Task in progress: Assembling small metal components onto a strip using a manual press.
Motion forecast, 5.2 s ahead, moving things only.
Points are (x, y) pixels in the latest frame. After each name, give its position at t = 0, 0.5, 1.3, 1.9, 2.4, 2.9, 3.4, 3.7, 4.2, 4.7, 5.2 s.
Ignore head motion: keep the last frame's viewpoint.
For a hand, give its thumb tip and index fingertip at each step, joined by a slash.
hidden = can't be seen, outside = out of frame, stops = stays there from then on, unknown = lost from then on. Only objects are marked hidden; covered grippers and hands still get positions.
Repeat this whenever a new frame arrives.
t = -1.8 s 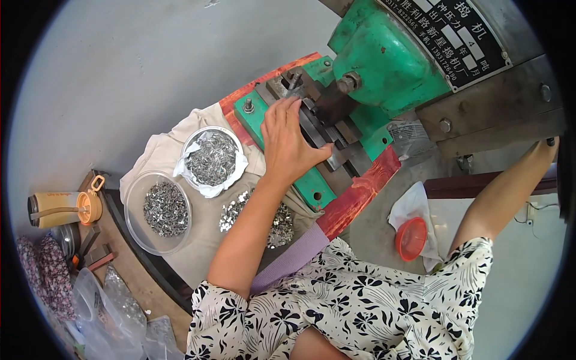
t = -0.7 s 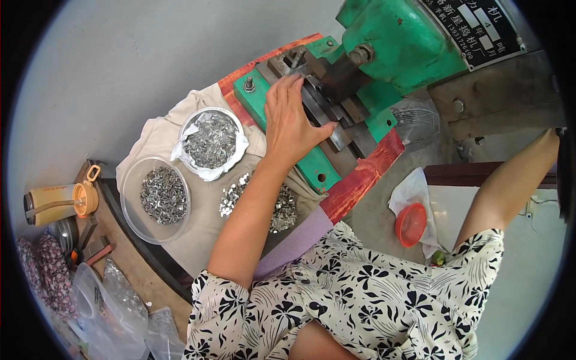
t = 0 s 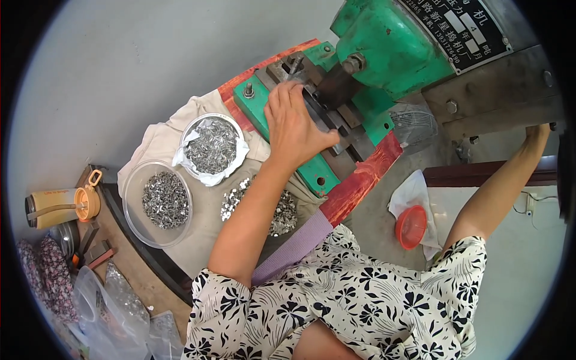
slotted metal jig strip: (320, 121) (332, 137) (332, 134) (345, 129) (355, 188) (252, 192) (183, 154) (170, 169) (177, 154) (205, 182) (280, 247)
flat dark metal cover bar: (324, 117) (337, 134) (337, 131) (348, 126) (358, 186) (258, 171) (189, 136) (176, 151) (184, 136) (215, 156) (304, 184)
green press handwheel: hidden (511, 121) (448, 105) stops
left hand: (327, 131)/(301, 86) (334, 158)/(310, 111) (330, 159)/(310, 104) (346, 140)/(322, 106) (335, 175)/(335, 173) (228, 235)/(223, 196) (172, 201)/(166, 187) (166, 192)/(159, 183) (167, 200)/(161, 184) (213, 212)/(211, 183) (272, 267)/(277, 254)
right hand: (537, 95)/(539, 90) (542, 100)/(532, 88) (358, 111)/(356, 118) (357, 152)/(363, 150) (375, 198)/(377, 187) (281, 166)/(274, 139) (222, 105)/(201, 112) (196, 147)/(178, 134) (221, 129)/(211, 114) (226, 144)/(230, 126) (323, 170)/(322, 157)

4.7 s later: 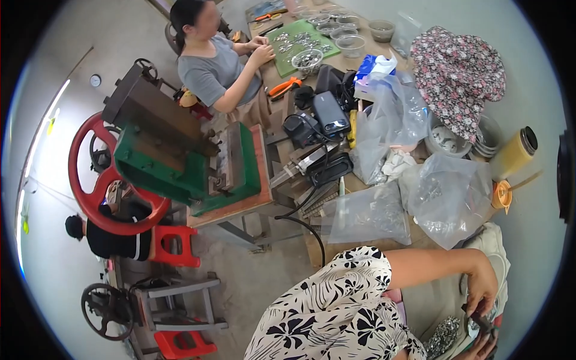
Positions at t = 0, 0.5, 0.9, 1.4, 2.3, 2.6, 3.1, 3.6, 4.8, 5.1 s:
slotted metal jig strip: (477, 319) (418, 350) (399, 340) (401, 334) stops
flat dark metal cover bar: (482, 324) outside outside outside outside stops
left hand: (463, 322)/(474, 321) (407, 345)/(405, 344) (396, 333)/(390, 332) (389, 325)/(399, 316) (401, 320)/(406, 320) (400, 321)/(405, 319) (404, 319)/(407, 316) (422, 321)/(426, 318) (414, 315)/(423, 320) (425, 318)/(431, 318)
right hand: (485, 335)/(488, 333) outside outside outside (410, 334)/(412, 334) (406, 336)/(410, 337) (403, 336)/(407, 335) (406, 339)/(411, 340) (417, 346)/(426, 342) (420, 337)/(428, 334)

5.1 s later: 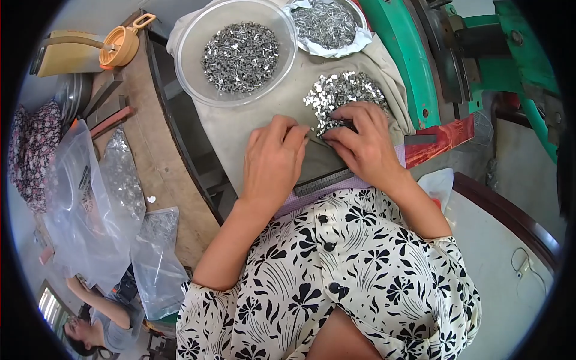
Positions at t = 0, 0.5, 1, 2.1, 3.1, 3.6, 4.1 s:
slotted metal jig strip: (324, 183) (324, 183) (321, 184) (314, 188) (330, 179) (335, 177) (337, 176)
left hand: (302, 144)/(304, 133) (303, 146)/(301, 141) (292, 201)/(293, 194) (299, 203)/(295, 188) (310, 193)/(310, 184) (290, 166)/(292, 156) (289, 167)/(286, 160)
right hand: (339, 143)/(335, 135) (331, 144)/(328, 136) (328, 148)/(328, 140) (326, 183)/(328, 179) (334, 141)/(333, 136) (339, 187)/(335, 181) (327, 141)/(324, 137)

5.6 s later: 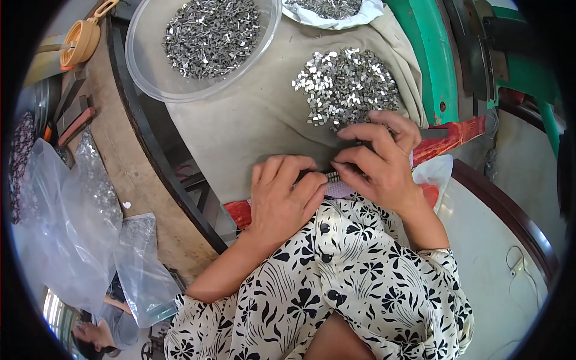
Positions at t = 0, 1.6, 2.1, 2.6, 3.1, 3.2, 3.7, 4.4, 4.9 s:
right hand: (340, 165)/(347, 160) (339, 154)/(338, 147) (337, 151)/(338, 145) (334, 148)/(335, 141) (341, 179)/(343, 173) (341, 185)/(342, 177) (327, 131)/(325, 125) (341, 158)/(345, 152) (348, 153)/(347, 145)

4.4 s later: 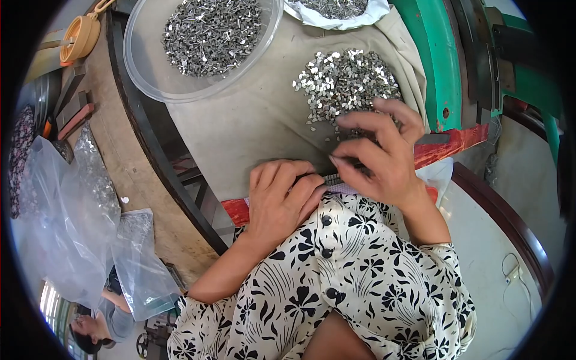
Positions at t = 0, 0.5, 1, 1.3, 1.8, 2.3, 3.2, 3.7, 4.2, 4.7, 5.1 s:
left hand: (319, 191)/(316, 181) (317, 190)/(317, 182) (323, 192)/(317, 182) (321, 192)/(318, 182) (318, 194)/(314, 178) (322, 189)/(322, 181) (295, 129)/(298, 117) (287, 155)/(289, 144) (283, 158)/(291, 147) (280, 159)/(291, 146) (290, 162)/(293, 150)
right hand: (340, 159)/(344, 154) (348, 154)/(347, 147) (346, 171)/(350, 166) (348, 174)/(346, 166) (331, 137)/(330, 128) (339, 134)/(343, 128) (325, 134)/(326, 126) (332, 139)/(333, 133) (350, 186)/(349, 179) (318, 125)/(322, 119) (348, 134)/(349, 127)

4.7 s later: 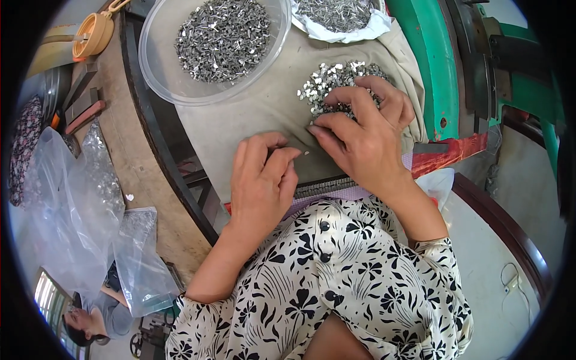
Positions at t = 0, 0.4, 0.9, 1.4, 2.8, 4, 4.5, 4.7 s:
slotted metal jig strip: (324, 186) (324, 186) (324, 186) (324, 186) (324, 186) (342, 182) (345, 178) (345, 177)
left hand: (283, 165)/(294, 152) (292, 168)/(296, 156) (291, 170)/(294, 158) (291, 170)/(294, 160) (310, 182)/(311, 175) (329, 197)/(329, 183) (333, 191)/(335, 181) (333, 191)/(334, 182)
right hand: (321, 133)/(325, 126) (349, 142)/(350, 135) (350, 146)/(342, 138) (334, 139)/(334, 133) (347, 151)/(349, 145) (346, 149)/(347, 142) (364, 186)/(368, 180) (361, 191)/(361, 183)

